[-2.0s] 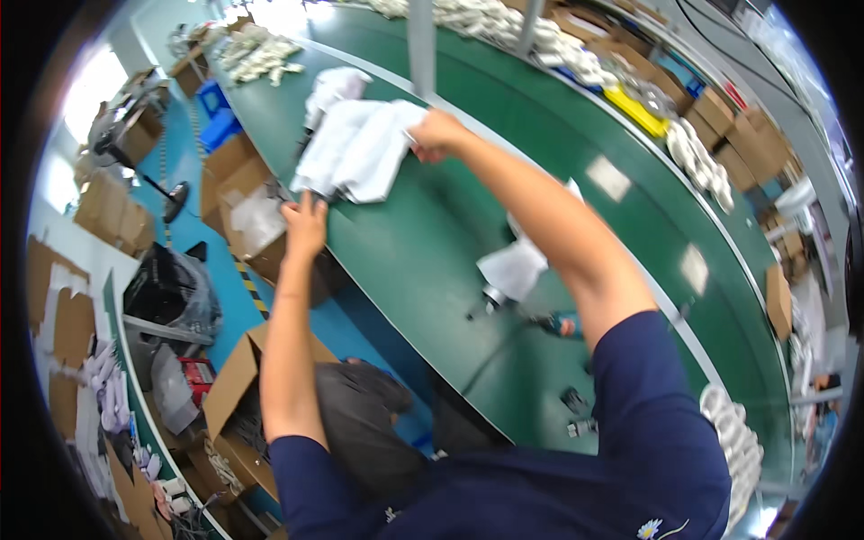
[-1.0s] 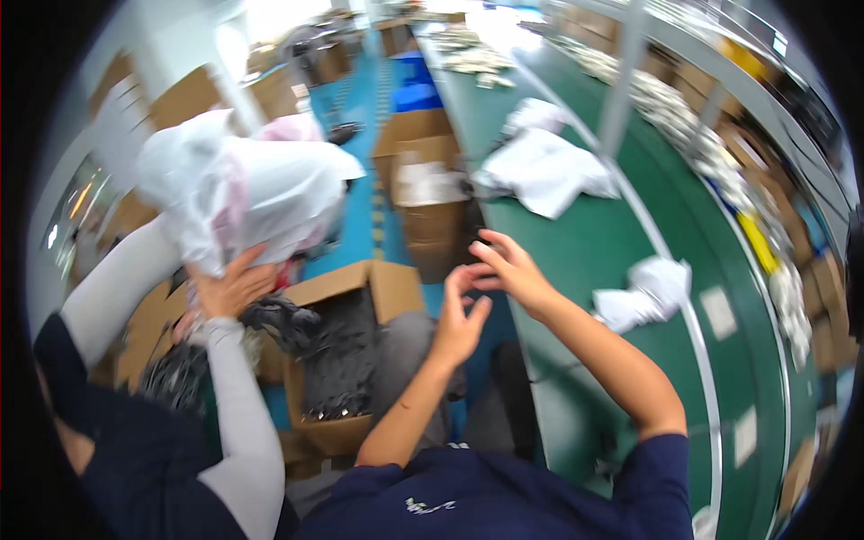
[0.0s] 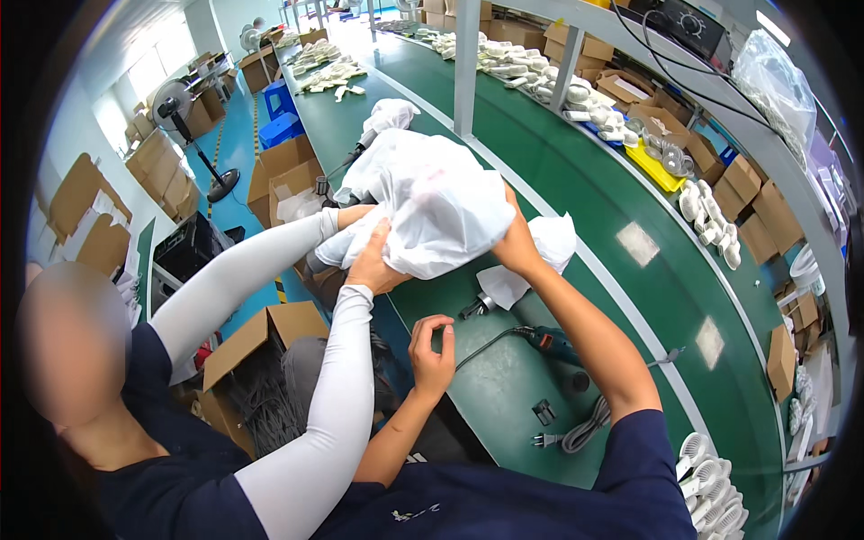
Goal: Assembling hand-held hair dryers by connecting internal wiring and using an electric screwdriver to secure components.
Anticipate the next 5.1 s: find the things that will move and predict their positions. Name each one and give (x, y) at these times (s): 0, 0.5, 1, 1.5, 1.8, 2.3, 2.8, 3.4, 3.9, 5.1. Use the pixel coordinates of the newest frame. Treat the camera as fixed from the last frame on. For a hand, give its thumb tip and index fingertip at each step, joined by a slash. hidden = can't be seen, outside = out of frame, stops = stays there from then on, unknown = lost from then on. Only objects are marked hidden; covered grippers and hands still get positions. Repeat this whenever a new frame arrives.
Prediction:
pink and grey hair dryer in a white bag: (537, 252) (537, 252) (537, 252) (537, 252) (537, 252) (520, 244) (412, 276) (464, 265) (475, 258) (469, 273)
grey power cord: (585, 429) (585, 429) (585, 429) (585, 429) (585, 429) (585, 429) (583, 431) (558, 463) (560, 476) (399, 410)
grey cylindrical end cap: (576, 382) (576, 382) (576, 382) (576, 382) (576, 382) (576, 382) (576, 382) (576, 382) (576, 382) (385, 396)
bunch of white-bagged hair dryers: (432, 205) (453, 204) (435, 171) (431, 179) (424, 197) stops
left hand: (448, 327)/(447, 322) (459, 332)/(458, 324) (469, 337)/(465, 327) (475, 334)/(468, 320) (530, 326)/(528, 304) (506, 279)/(497, 269) (423, 319)/(422, 311) (477, 291)/(472, 291) (486, 284)/(456, 267) (371, 394)/(355, 361)
right hand: (469, 228)/(496, 176) (498, 194)/(521, 171) (454, 195)/(483, 162) (451, 207)/(490, 173) (520, 175)/(536, 162) (648, 313)/(650, 300) (668, 351)/(663, 352) (573, 406)/(575, 400) (582, 387)/(591, 379) (401, 416)/(414, 394)

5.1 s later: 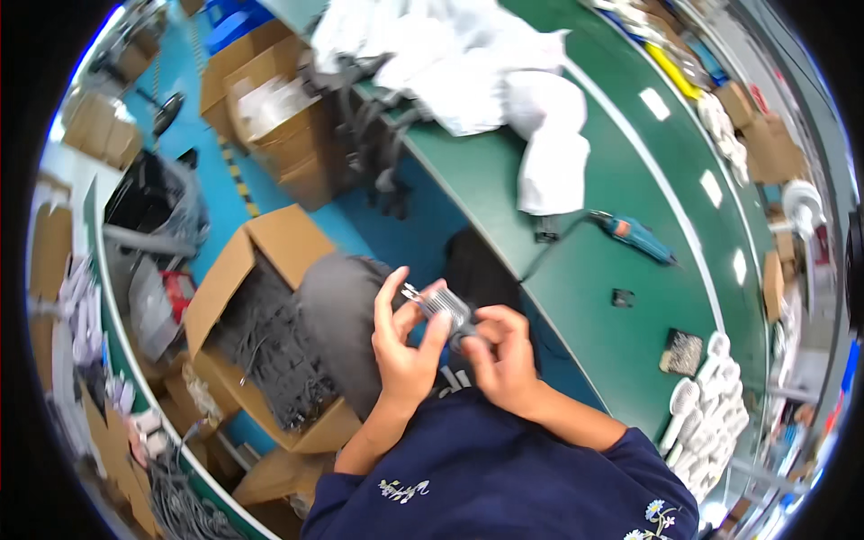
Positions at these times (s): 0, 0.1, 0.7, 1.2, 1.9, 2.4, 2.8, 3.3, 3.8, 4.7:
pink and grey hair dryer in a white bag: (551, 142) (551, 142) (551, 142) (530, 122) (405, 110) (376, 127) (381, 128) (398, 133) (428, 155) (424, 149)
grey power cord: (452, 321) (449, 340) (564, 387) (666, 373) (623, 337) (618, 331) (619, 331) (623, 333) stops
grey cylindrical end cap: (443, 308) (456, 333) (628, 417) (617, 377) (601, 330) (593, 320) (593, 316) (596, 318) (597, 320) (599, 328)
left hand: (433, 311)/(396, 271) (430, 319)/(427, 289) (624, 282)/(619, 225) (544, 160)/(528, 150) (439, 140)/(448, 153) (438, 147)/(404, 139) (446, 149)/(411, 140) (453, 157)/(423, 146) (475, 162)/(470, 172) (472, 169)/(462, 166)
right hand: (474, 332)/(483, 299) (476, 356)/(495, 302) (668, 398)/(661, 388) (666, 271)/(658, 264) (506, 255)/(507, 240) (486, 245)/(491, 230) (490, 244)/(496, 231) (496, 246)/(501, 236) (499, 245)/(507, 245) (504, 278)/(511, 263)

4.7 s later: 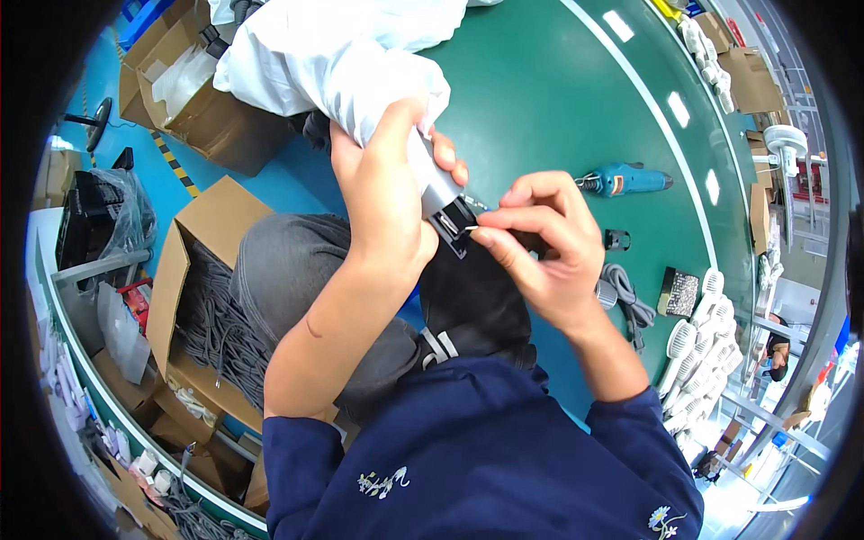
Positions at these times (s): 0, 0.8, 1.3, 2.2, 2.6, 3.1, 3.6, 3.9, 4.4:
pink and grey hair dryer in a white bag: (344, 74) (334, 72) (339, 81) (471, 98) (476, 120) (496, 114) (494, 119) (480, 113) (478, 119)
grey power cord: (628, 297) (627, 293) (627, 295) (670, 323) stops
grey cylindrical end cap: (603, 293) (598, 289) (599, 290) (646, 324) (646, 319) stops
left hand: (420, 92)/(407, 90) (417, 92)/(395, 89) (422, 101)/(393, 95) (512, 150)/(517, 144) (540, 223)/(515, 178) (540, 224)/(538, 210) (542, 215)/(544, 207) (531, 215)/(529, 196) (387, 222)/(350, 166)
right hand: (479, 237)/(487, 218) (470, 232)/(488, 224) (468, 215)/(483, 210) (561, 265)/(580, 249) (551, 266)/(568, 252) (543, 264)/(555, 245) (560, 252)/(541, 262) (564, 252)/(558, 249) (575, 252)/(563, 254)

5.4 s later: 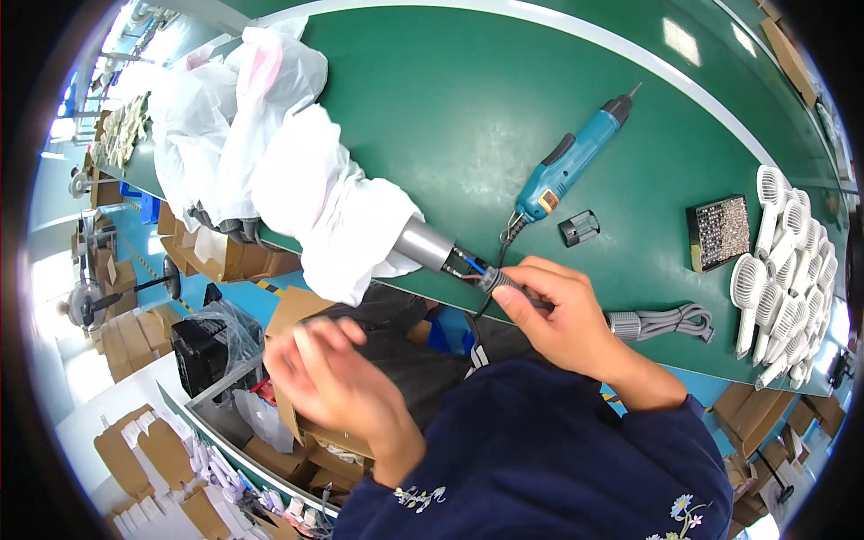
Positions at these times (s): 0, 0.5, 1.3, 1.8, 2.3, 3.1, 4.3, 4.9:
pink and grey hair dryer in a white bag: (335, 209) (346, 221) (338, 239) (339, 233) (343, 234) (343, 225) (342, 233) (342, 240)
grey power cord: (664, 323) (673, 326) (649, 312) (633, 314) (632, 320) (637, 333) stops
grey cylindrical end cap: (622, 325) (631, 330) (612, 308) (598, 316) (598, 321) stops
small black plastic cover: (579, 228) (579, 228) (579, 228) (579, 228) (579, 228) (606, 209) (452, 259) (453, 264)
left hand: (319, 315)/(306, 314) (467, 264)/(468, 239) (474, 264)/(474, 254) (450, 253)/(471, 254) (447, 248)/(471, 246) (471, 249)/(453, 236) (409, 242)/(445, 227) (411, 242)/(441, 233)
right hand: (499, 295)/(501, 282) (505, 301)/(511, 279) (494, 308)/(500, 270) (479, 299)/(488, 272) (481, 289)/(484, 271) (602, 233)/(597, 189) (471, 279)/(463, 243) (465, 281)/(467, 247)

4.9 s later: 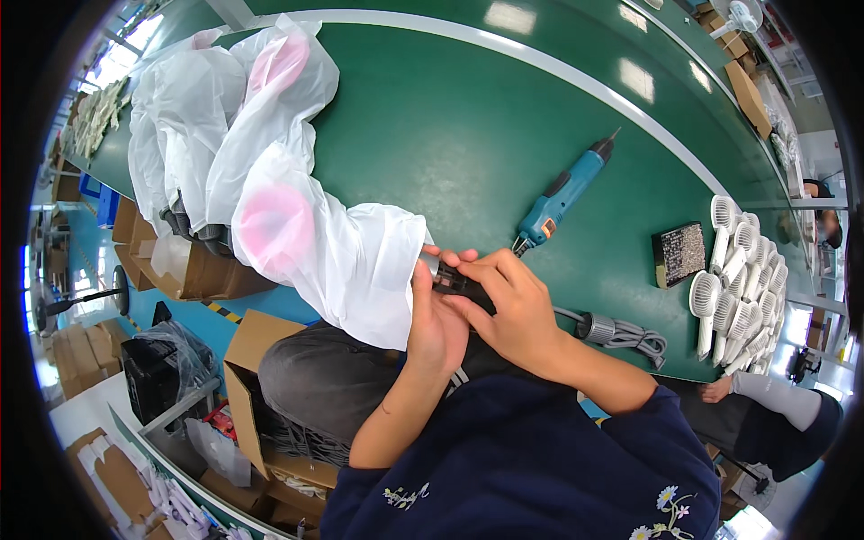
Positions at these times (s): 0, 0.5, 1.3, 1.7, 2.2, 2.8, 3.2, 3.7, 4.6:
pink and grey hair dryer in a white bag: (335, 256) (322, 268) (326, 287) (334, 298) (338, 297) (332, 269) (327, 262) (336, 284) (370, 492)
grey power cord: (632, 337) (630, 334) (625, 317) (610, 298) (604, 294) (626, 324) (638, 332) (632, 328) (618, 385)
grey cylindrical end cap: (597, 328) (594, 325) (594, 312) (585, 298) (582, 295) (602, 316) (604, 319) (599, 317) hidden
small black plastic cover: (456, 282) (451, 288) (453, 306) (449, 320) (450, 323) (458, 278) (456, 278) (463, 298) hidden
left hand: (412, 261)/(439, 253) (450, 283)/(432, 256) (447, 323)/(425, 281) (450, 354)/(421, 302) (458, 358)/(427, 314) (456, 287)/(432, 253) (446, 280)/(427, 246) (461, 309)/(432, 258) (515, 480)/(513, 467)
right hand: (461, 301)/(468, 267) (456, 306)/(459, 279) (461, 341)/(464, 290) (476, 351)/(474, 315) (482, 352)/(479, 318) (469, 304)/(465, 266) (471, 296)/(464, 262) (474, 321)/(483, 283) (516, 464)/(507, 450)

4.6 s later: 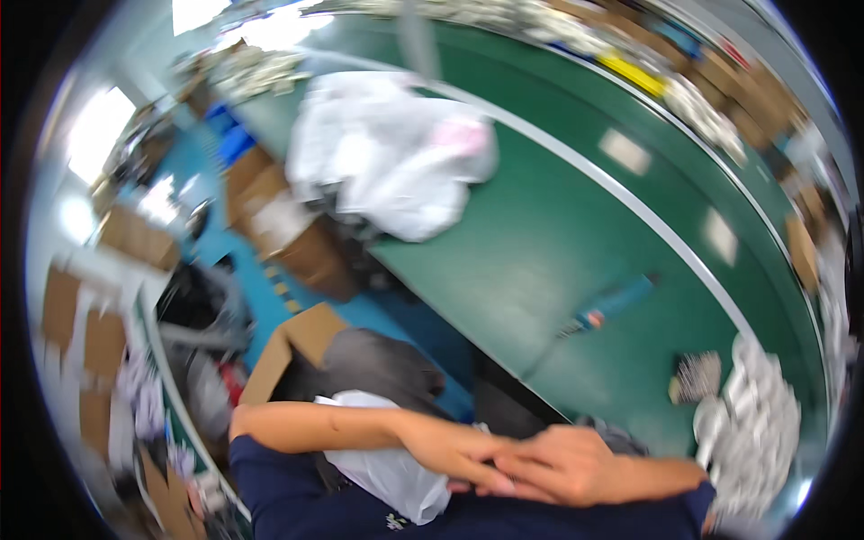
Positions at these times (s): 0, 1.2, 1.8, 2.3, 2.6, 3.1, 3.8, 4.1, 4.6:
pink and grey hair dryer in a white bag: (381, 452) (454, 482) (450, 482) (452, 484) (453, 482) (455, 482) (409, 493) (279, 435) (305, 402)
grey power cord: (614, 435) (439, 365) (434, 366) (438, 360) (439, 359) (439, 362) (412, 357) (454, 377) (518, 479)
grey cylindrical end cap: hidden (445, 355) hidden hidden hidden hidden (414, 346) (488, 377) (507, 448)
small black plastic cover: hidden (433, 413) (433, 416) (435, 418) (437, 418) (438, 418) (412, 449) (370, 439) hidden
teal electric screwdriver: (614, 301) (519, 434) (461, 418) (471, 428) (469, 409) (474, 403) (627, 273) stops
left hand: (507, 488)/(505, 486) (417, 389)/(439, 400) (418, 390)/(441, 406) (420, 392)/(446, 407) (422, 394)/(447, 409) (419, 394)/(447, 404) (428, 469)/(425, 455) (388, 460)/(373, 436) (404, 422)/(424, 390)
right hand: (511, 480)/(513, 457) (559, 455)/(568, 357) (470, 437)/(449, 363) (491, 425)/(453, 371) (488, 437)/(446, 365) (524, 428)/(468, 372) (543, 345)/(541, 284) (481, 403)/(469, 383) (513, 454)/(485, 413)

